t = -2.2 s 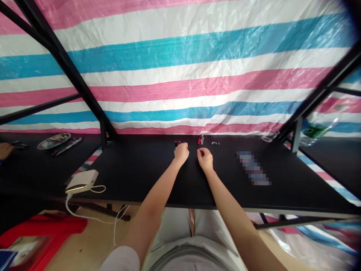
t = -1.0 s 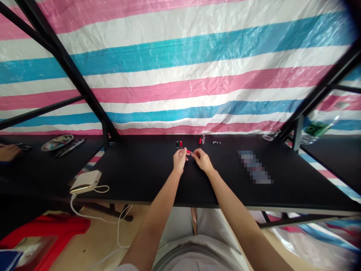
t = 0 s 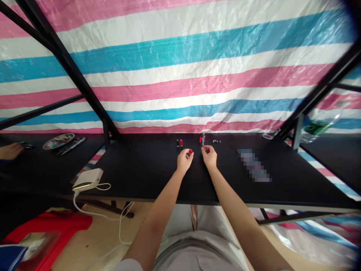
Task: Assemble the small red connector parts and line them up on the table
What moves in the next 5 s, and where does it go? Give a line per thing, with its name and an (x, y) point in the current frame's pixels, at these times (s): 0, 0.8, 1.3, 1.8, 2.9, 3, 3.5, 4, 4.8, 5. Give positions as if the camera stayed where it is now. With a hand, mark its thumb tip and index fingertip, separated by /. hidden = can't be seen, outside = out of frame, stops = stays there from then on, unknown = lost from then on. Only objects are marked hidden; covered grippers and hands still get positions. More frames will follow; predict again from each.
red connector cap: (191, 151) (199, 142) stops
red connector cap: (182, 142) (182, 142) (182, 142) (182, 142) hidden hidden (193, 151) (190, 149) (186, 146) (191, 148)
gray connector body: (204, 147) (204, 142) (204, 140) (204, 140) (204, 138) (204, 138) hidden hidden hidden hidden
gray connector body: (182, 146) (182, 146) (182, 146) (182, 146) hidden hidden hidden (196, 150) (193, 151) (204, 146)
left hand: (193, 154)/(192, 152) (202, 144)/(202, 144) (200, 142)/(200, 143) (201, 141)/(199, 141) (183, 142)/(182, 138) (184, 141)/(184, 141) (193, 149)/(193, 150) (189, 144)/(190, 148) (190, 147)/(188, 148) (194, 149)/(192, 148)
right hand: (203, 148)/(203, 148) (205, 144)/(205, 144) (204, 143)/(205, 143) (204, 142)/(205, 143) (202, 148)/(202, 151) (203, 148)/(202, 151) (200, 148)/(199, 156) (198, 150)/(198, 148) (196, 154)/(197, 153) (205, 149)/(206, 149)

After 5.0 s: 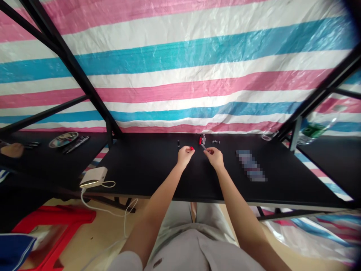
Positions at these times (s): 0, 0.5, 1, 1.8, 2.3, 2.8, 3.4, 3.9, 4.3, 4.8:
red connector cap: (192, 149) (199, 144) stops
black connector cap: (178, 142) (178, 142) (178, 142) (183, 145) (187, 146) (191, 152) (191, 152) (191, 152) (189, 153) (188, 151)
gray connector body: (178, 146) (178, 146) (178, 146) (185, 146) (190, 146) (195, 152) stops
left hand: (195, 150)/(193, 149) (200, 146)/(199, 146) (201, 146)/(199, 145) (184, 140)/(183, 132) (184, 144)/(186, 145) (189, 149)/(190, 151) (190, 151)/(190, 149) (189, 150)/(189, 149) (187, 149)/(188, 150) (191, 153)/(190, 151)
right hand: (205, 151)/(206, 151) (204, 148)/(205, 148) (205, 146)/(205, 146) (202, 147)/(201, 147) (199, 150)/(198, 149) (197, 151)/(196, 155) (197, 152)/(196, 155) (197, 152)/(196, 152) (195, 154)/(194, 152) (199, 153)/(199, 153)

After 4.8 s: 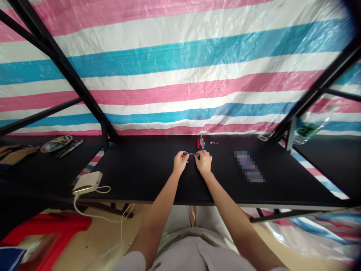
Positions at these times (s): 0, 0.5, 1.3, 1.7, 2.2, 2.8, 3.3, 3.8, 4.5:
black connector cap: (186, 154) (195, 152) (198, 148) (197, 148) (186, 148) (182, 145) (185, 147) (183, 148) (175, 145)
gray connector body: (192, 154) (204, 151) (203, 148) (202, 149) (190, 148) (186, 145) (187, 148) (188, 151) (182, 149)
left hand: (189, 155)/(187, 154) (197, 153)/(197, 152) (200, 151)/(197, 146) (197, 149)/(199, 146) (187, 148)/(187, 146) (182, 146)/(181, 144) (187, 148)/(186, 146) (185, 148)/(186, 147) (177, 148)/(175, 149)
right hand: (197, 155)/(196, 155) (204, 151)/(204, 152) (203, 150)/(204, 150) (203, 150)/(204, 150) (199, 153)/(200, 153) (189, 149)/(189, 150) (188, 149)/(188, 151) (191, 152)/(190, 149) (197, 153)/(195, 152)

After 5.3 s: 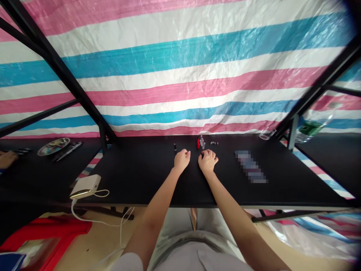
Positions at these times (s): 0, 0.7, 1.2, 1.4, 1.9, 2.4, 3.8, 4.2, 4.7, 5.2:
red connector cap: (199, 145) (198, 143) (189, 151) (186, 150) (186, 151) (185, 151) (190, 152) (181, 146) stops
gray connector body: hidden hidden hidden (202, 147) (192, 150) (191, 151) hidden hidden hidden (179, 150)
left hand: (189, 152)/(189, 155) (196, 148)/(197, 146) (187, 151)/(186, 151) (184, 152)/(183, 152) (184, 152)/(183, 152) (182, 152)/(181, 152) (187, 156)/(189, 149) (174, 155)/(172, 150) stops
right hand: (202, 156)/(202, 153) (202, 155)/(200, 150) (198, 153)/(200, 148) (197, 153)/(199, 148) (197, 155)/(196, 152) (196, 155)/(194, 151) (191, 155)/(191, 154) (180, 151)/(181, 149) (178, 150)/(179, 150) (185, 149)/(185, 149)

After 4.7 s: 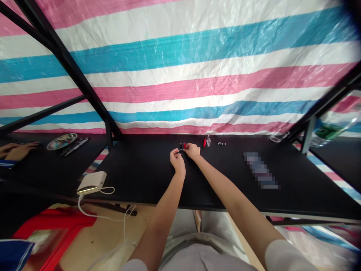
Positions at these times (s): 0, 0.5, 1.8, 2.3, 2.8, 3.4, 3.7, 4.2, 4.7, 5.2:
red connector cap: (205, 143) (205, 143) (205, 142) (198, 149) (193, 149) (192, 149) (192, 150) (201, 159) (199, 154) (191, 150)
gray connector body: hidden hidden hidden (209, 145) (206, 145) (199, 149) (198, 151) (198, 151) (206, 146) (198, 150)
left hand: (179, 155)/(177, 150) (179, 155)/(178, 150) (205, 146)/(208, 142) (198, 151)/(197, 150) (191, 152)/(190, 151) (190, 151)/(189, 151) (189, 151)/(188, 150) (198, 157)/(200, 155) (199, 156)/(202, 151) (189, 150)/(187, 150)
right hand: (184, 149)/(185, 149) (192, 148)/(192, 148) (213, 148)/(212, 147) (206, 151)/(206, 146) (205, 151)/(205, 150) (203, 153)/(201, 148) (203, 153)/(200, 148) (202, 154)/(200, 149) (210, 150)/(209, 146) (203, 154)/(200, 149)

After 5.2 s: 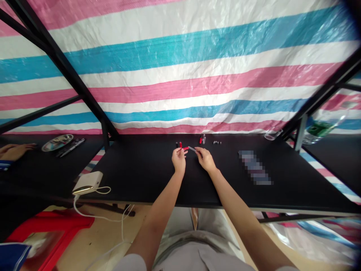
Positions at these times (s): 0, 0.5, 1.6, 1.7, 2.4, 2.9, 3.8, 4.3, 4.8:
red connector cap: (201, 140) (201, 140) (201, 140) (201, 140) (201, 140) (198, 144) (191, 153) (187, 150) (186, 148)
gray connector body: (192, 149) (194, 152) hidden hidden (184, 148) (184, 148) (184, 148) (184, 148) hidden
gray connector body: hidden hidden hidden hidden (203, 140) (203, 140) (203, 142) (201, 144) (192, 148)
left hand: (183, 149)/(182, 149) (188, 151)/(187, 146) (178, 150)/(179, 148) (178, 150)/(179, 149) (202, 155)/(204, 148) (202, 144)/(203, 140) (190, 154)/(190, 155) (185, 151)/(185, 152) (183, 150)/(182, 151)
right hand: (197, 152)/(194, 148) (197, 153)/(194, 148) (184, 148)/(185, 148) (184, 148)/(185, 148) (210, 145)/(208, 146) (210, 145)/(208, 146) (201, 149)/(200, 144) (199, 149)/(198, 146) (196, 152)/(194, 148)

